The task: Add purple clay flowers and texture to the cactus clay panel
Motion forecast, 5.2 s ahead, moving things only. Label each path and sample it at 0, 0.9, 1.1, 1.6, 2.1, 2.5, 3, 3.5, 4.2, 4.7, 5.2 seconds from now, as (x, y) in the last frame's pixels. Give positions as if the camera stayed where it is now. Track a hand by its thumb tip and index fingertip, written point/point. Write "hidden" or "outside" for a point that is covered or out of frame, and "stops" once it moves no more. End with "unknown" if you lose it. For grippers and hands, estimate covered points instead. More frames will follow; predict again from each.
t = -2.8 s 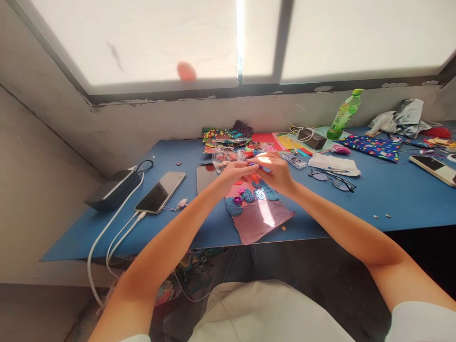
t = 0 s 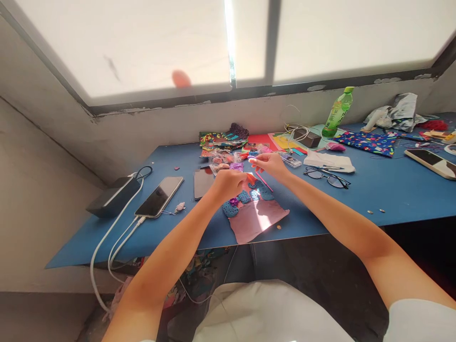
left hand: (238, 181)/(239, 189) (237, 181)/(239, 189) (237, 181)/(240, 189) (237, 182)/(239, 189) (239, 184)/(240, 189) (256, 161)/(255, 181) (245, 168)/(244, 173) (241, 167)/(241, 171) stops
right hand: (245, 158)/(252, 164) (246, 162)/(249, 160) (247, 158)/(249, 161) (247, 153)/(251, 162) (247, 155)/(250, 159) (247, 154)/(246, 164) (243, 164)/(241, 168) (243, 164)/(242, 166) (242, 164)/(249, 173) (243, 169)/(245, 171) (246, 169)/(247, 170)

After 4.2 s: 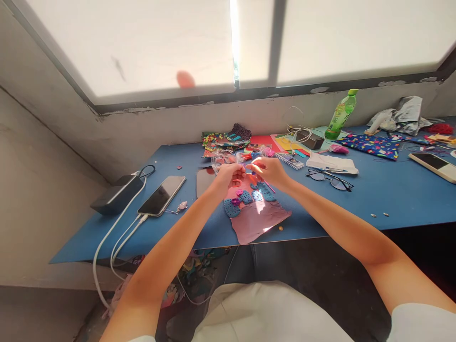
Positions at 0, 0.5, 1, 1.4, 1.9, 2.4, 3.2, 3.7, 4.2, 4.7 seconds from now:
blue-purple clay lump: (248, 170) (249, 168) (249, 169) (247, 168) (245, 170) (242, 171) (236, 171) (238, 171) (240, 175) (241, 165)
left hand: (243, 168)/(242, 172) (243, 168)/(242, 172) (243, 168)/(243, 172) (243, 168)/(243, 172) (244, 158)/(247, 177) (244, 163)/(249, 169) (242, 175)/(245, 177) (236, 163)/(241, 179) (240, 172)/(242, 186) (230, 163)/(231, 181)
right hand: (245, 165)/(252, 174) (246, 170)/(248, 172) (249, 170)/(250, 171) (249, 165)/(250, 170) (248, 166)/(253, 175) (248, 172)/(242, 172) (248, 177)/(234, 155) (246, 175)/(235, 169) (241, 175)/(230, 171) (249, 166)/(243, 162)

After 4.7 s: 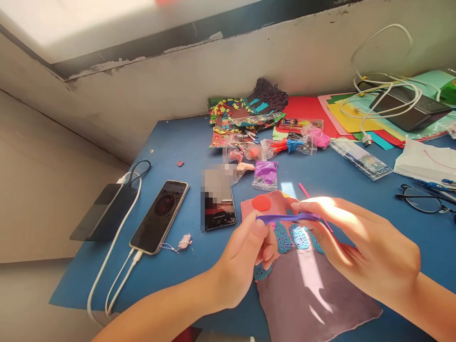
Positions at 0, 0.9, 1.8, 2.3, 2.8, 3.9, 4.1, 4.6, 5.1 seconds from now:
blue-purple clay lump: (289, 218) (281, 228) (289, 245) (295, 257) (280, 248) hidden hidden (271, 242) (284, 258)
left hand: (265, 218)/(265, 248) (270, 222)/(270, 255) (289, 247)/(299, 287) (300, 242)/(291, 254) (278, 229)/(266, 258) (298, 268)/(291, 299) (284, 257)/(249, 280) (282, 236)/(295, 227) (312, 279)/(308, 285)
right hand: (308, 221)/(294, 210) (306, 227)/(300, 229) (285, 258)/(269, 228) (281, 269)/(260, 225) (296, 252)/(299, 272) (306, 198)/(311, 211) (305, 193)/(307, 206) (305, 216)/(290, 210) (296, 272)/(304, 282)

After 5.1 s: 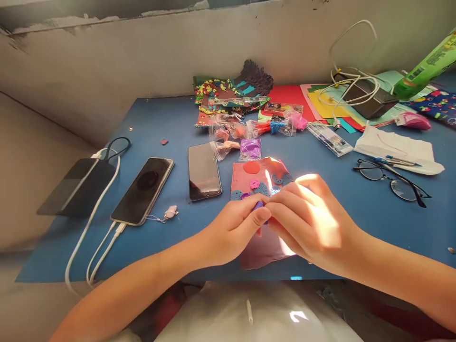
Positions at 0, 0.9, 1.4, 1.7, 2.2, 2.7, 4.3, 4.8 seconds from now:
blue-purple clay lump: (259, 205) hidden hidden hidden hidden hidden hidden (268, 215)
small purple clay petal: hidden (307, 168) (294, 177) (278, 176) (273, 185) (276, 194) (264, 182) (264, 182)
left hand: (277, 209)/(277, 226) (269, 233)/(275, 227) (274, 247)/(270, 234) (280, 245)/(262, 255) (283, 255)/(258, 263) (282, 254)/(258, 262) (271, 232)/(292, 227) (276, 219)/(282, 223)
right hand: (267, 213)/(274, 222) (295, 166)/(297, 171) (297, 171)/(294, 183) (282, 174)/(278, 177) (281, 178)/(278, 178) (279, 192)/(283, 197) (284, 227)/(281, 214) (291, 223)/(285, 229)

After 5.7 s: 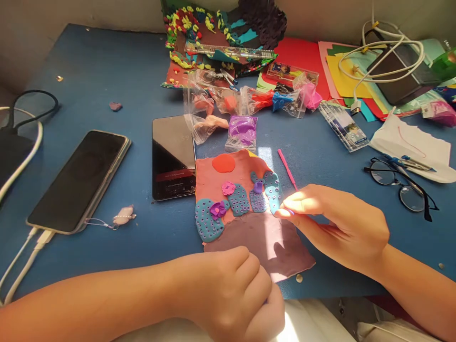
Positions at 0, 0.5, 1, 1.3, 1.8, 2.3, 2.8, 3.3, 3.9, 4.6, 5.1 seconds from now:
blue-purple clay lump: hidden hidden hidden hidden hidden (258, 246) (265, 257) (257, 262) (253, 266) (255, 269) (256, 249)
small purple clay petal: (281, 208) (289, 216) (264, 188) (265, 186) (266, 192) stops
small purple clay petal: hidden hidden hidden hidden hidden hidden hidden (284, 275) (282, 248) (280, 223) (281, 253)
left hand: (269, 303)/(264, 292) (276, 310)/(264, 289) (276, 311)/(264, 287) (272, 303)/(263, 285) (274, 295)/(265, 288) (269, 256)/(272, 275) (280, 267)/(280, 283) (276, 276)/(260, 291) (276, 262)/(243, 295) (281, 266)/(245, 296) (279, 256)/(264, 277)
right hand: (287, 210)/(291, 222) (286, 213)/(304, 239) (285, 206)/(268, 197) (278, 207)/(281, 214) (279, 206)/(269, 197) (283, 264)/(280, 265) (285, 271)/(270, 267) (296, 276)/(283, 268) (298, 228)/(282, 226) (284, 218)/(296, 238) (304, 252)/(273, 238)

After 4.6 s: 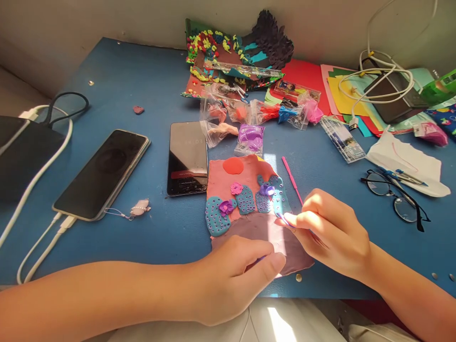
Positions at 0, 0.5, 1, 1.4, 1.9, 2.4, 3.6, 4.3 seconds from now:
blue-purple clay lump: (261, 258) (263, 239) (263, 248) (262, 256) (262, 265) (263, 274) hidden hidden
small purple clay petal: (284, 219) (285, 242) (283, 222) (280, 207) (277, 202) (278, 207) (295, 209) (301, 220)
left hand: (284, 256)/(252, 282) (284, 243)/(269, 265) (274, 233)/(263, 260) (282, 240)/(256, 265) (293, 269)/(254, 288) (294, 281)/(247, 291) (287, 268)/(246, 283) (288, 268)/(249, 287)
right hand: (288, 215)/(298, 233) (305, 244)/(279, 228) (300, 246)/(275, 236) (290, 208)/(287, 222) (295, 203)/(278, 205) (290, 206)/(279, 210) (303, 205)/(298, 215) (296, 218)/(316, 240)

